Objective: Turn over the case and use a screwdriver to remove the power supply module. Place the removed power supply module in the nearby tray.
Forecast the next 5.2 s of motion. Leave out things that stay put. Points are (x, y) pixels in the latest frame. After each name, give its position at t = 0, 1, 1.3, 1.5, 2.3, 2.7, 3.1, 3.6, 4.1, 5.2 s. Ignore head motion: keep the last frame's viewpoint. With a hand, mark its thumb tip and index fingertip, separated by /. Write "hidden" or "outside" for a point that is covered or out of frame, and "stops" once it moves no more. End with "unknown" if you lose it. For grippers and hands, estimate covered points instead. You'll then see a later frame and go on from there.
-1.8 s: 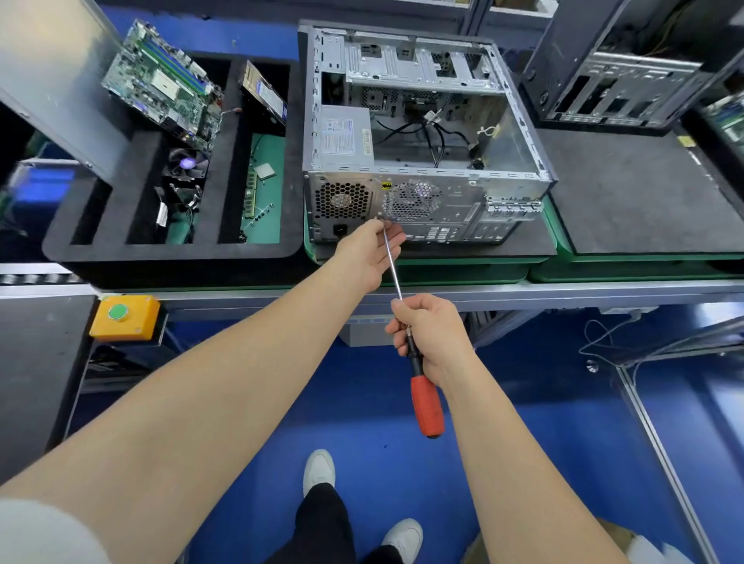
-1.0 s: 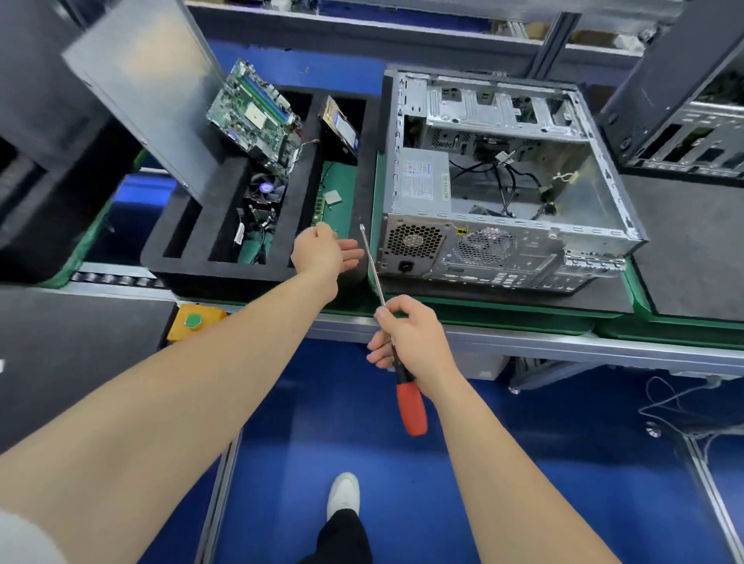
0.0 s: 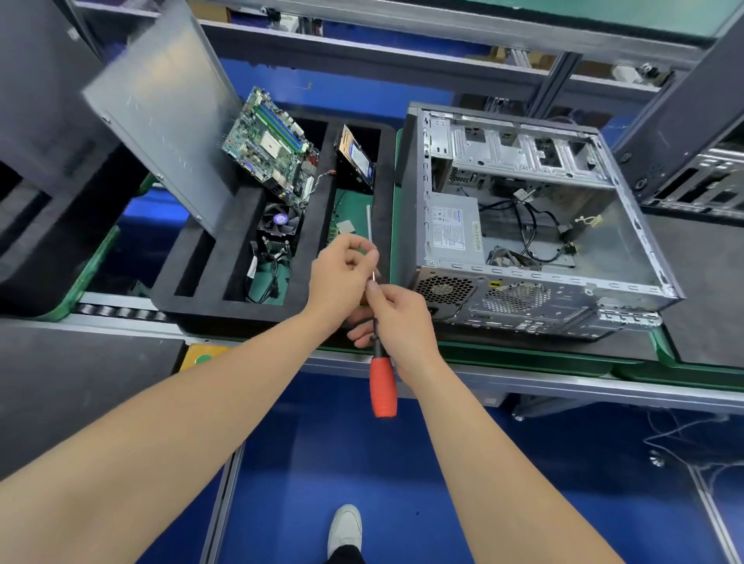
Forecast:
red-handled screwdriver: (377, 319) (259, 255) (258, 258) (261, 262) (271, 257) stops
black case fan: (514, 281) (514, 281) (514, 281) (514, 281) (514, 281) (514, 281) (525, 268) (563, 177) (374, 129) (355, 198)
left hand: (373, 253)/(372, 253) (259, 267)/(269, 249) (252, 264)/(260, 249) (259, 270)/(259, 250) (399, 118)/(399, 113) (541, 207)/(540, 198) (498, 243)/(503, 248) (542, 151)/(542, 127) (356, 121)/(368, 127) (326, 178)/(344, 165)
right hand: (371, 287)/(358, 303) (258, 260)/(261, 261) (261, 276)/(250, 272) (269, 275)/(257, 272) (392, 102)/(394, 108) (534, 193)/(540, 198) (521, 247)/(510, 252) (563, 168)/(560, 170) (389, 107)/(384, 117) (364, 162)/(357, 156)

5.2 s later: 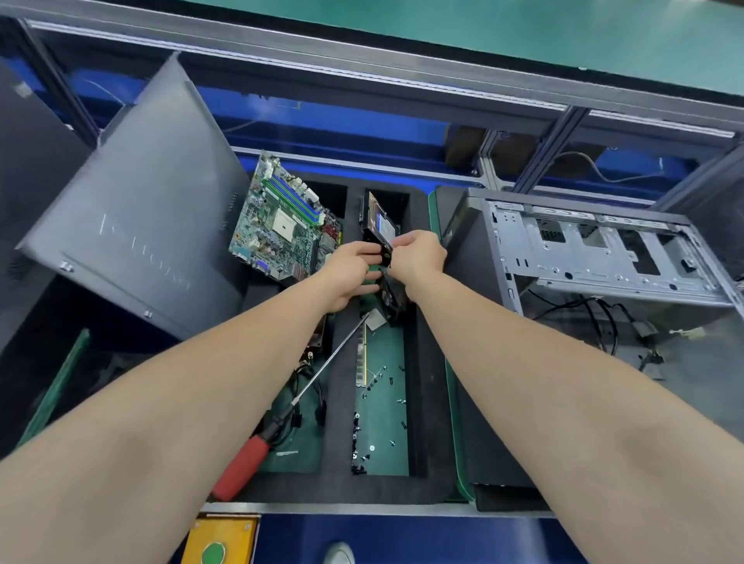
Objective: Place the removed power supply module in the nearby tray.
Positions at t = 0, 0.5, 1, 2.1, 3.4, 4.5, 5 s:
gray metal power supply: (566, 420) (566, 420) (566, 420) (566, 420) (566, 412) (569, 398) (557, 376)
left hand: (358, 275)/(378, 253) (395, 233)/(407, 221) (554, 321)/(516, 264) (552, 347)/(490, 321) (575, 345)/(498, 346) (560, 346)/(485, 336) (559, 334)/(480, 310)
right hand: (404, 253)/(395, 243) (412, 226)/(406, 219) (574, 295)/(567, 289) (562, 323)/(543, 343) (564, 323)/(537, 324) (567, 319)/(515, 349) (551, 304)/(514, 315)

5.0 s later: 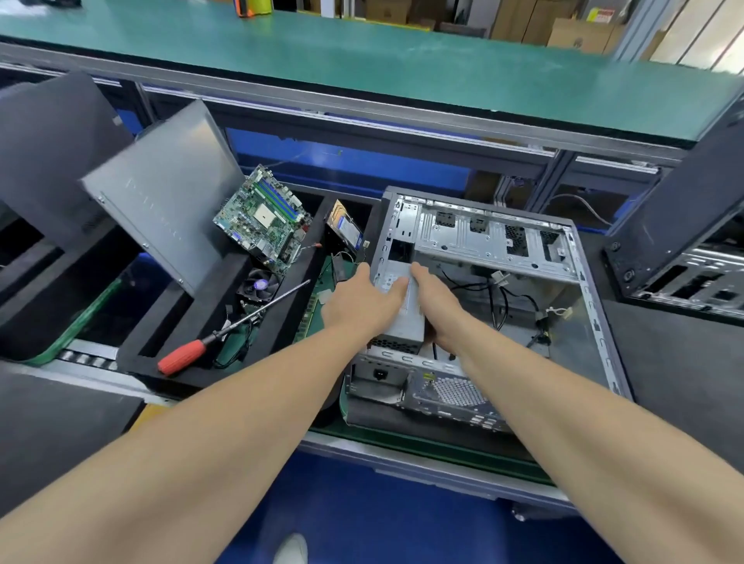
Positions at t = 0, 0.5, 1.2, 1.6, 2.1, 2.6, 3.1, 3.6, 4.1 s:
gray metal power supply: (399, 307) (398, 307) (403, 302) (415, 304) (420, 303) (419, 304) (418, 302) (474, 313) (564, 319)
left hand: (404, 277)/(364, 265) (405, 276)/(359, 273) (404, 273)/(360, 277) (381, 272)/(368, 256) (401, 278)/(386, 251) (407, 276)/(363, 240) (382, 270)/(381, 246) (379, 272)/(385, 267) (451, 286)/(464, 297)
right hand: (412, 262)/(406, 281) (423, 351)/(412, 270) (416, 347)/(402, 270) (434, 349)/(408, 274) (427, 313)/(413, 275) (389, 321)/(418, 270) (400, 329)/(431, 265) (484, 333)/(486, 259) (583, 355)/(570, 258)

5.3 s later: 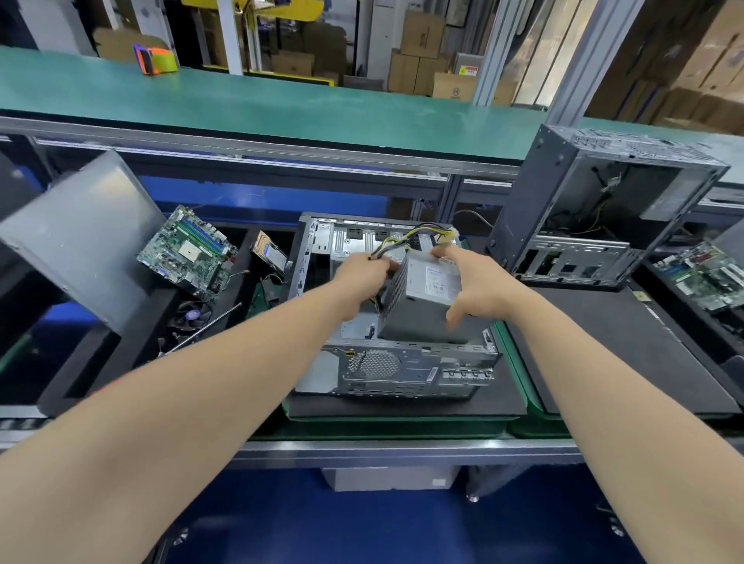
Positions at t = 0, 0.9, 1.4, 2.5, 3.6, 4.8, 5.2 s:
red-handled screwdriver: (163, 355) (163, 355) (163, 355) hidden (159, 351) outside outside
gray metal power supply: (431, 298) (228, 237) (242, 322) (242, 353) (242, 347) stops
left hand: (381, 261)/(398, 267) (217, 169)/(222, 176) (240, 268)/(231, 265) (223, 303)/(238, 296) (167, 346)/(171, 349) outside outside
right hand: (446, 324)/(433, 256) (201, 225)/(257, 200) (209, 298)/(263, 256) (201, 334)/(259, 309) (160, 363)/(159, 362) outside outside

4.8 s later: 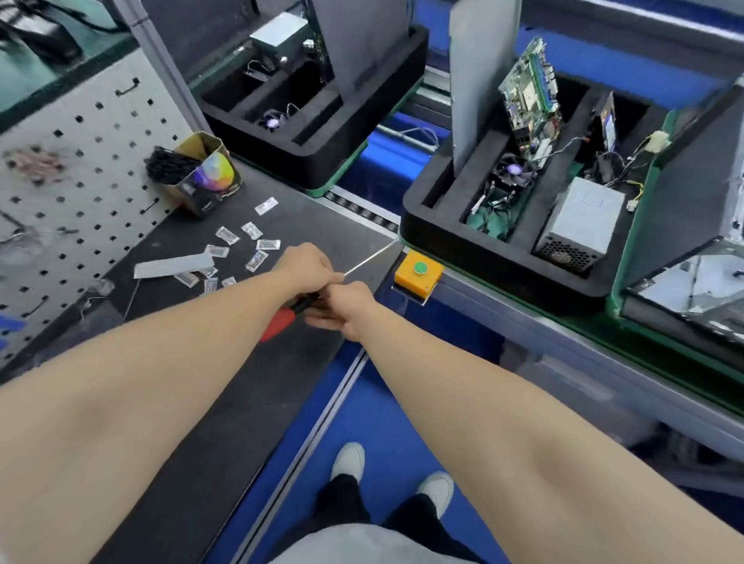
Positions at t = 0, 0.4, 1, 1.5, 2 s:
red-handled screwdriver: (325, 291) (297, 304) (285, 306) (315, 273) (315, 273)
left hand: (344, 276)/(332, 283) (310, 291)/(297, 301) (329, 277)/(324, 269) (415, 268)/(417, 265) (414, 267)/(416, 266)
right hand: (322, 295)/(312, 300) (295, 312)/(290, 316) (342, 295)/(335, 298) (428, 271)/(423, 282) (425, 270)/(429, 280)

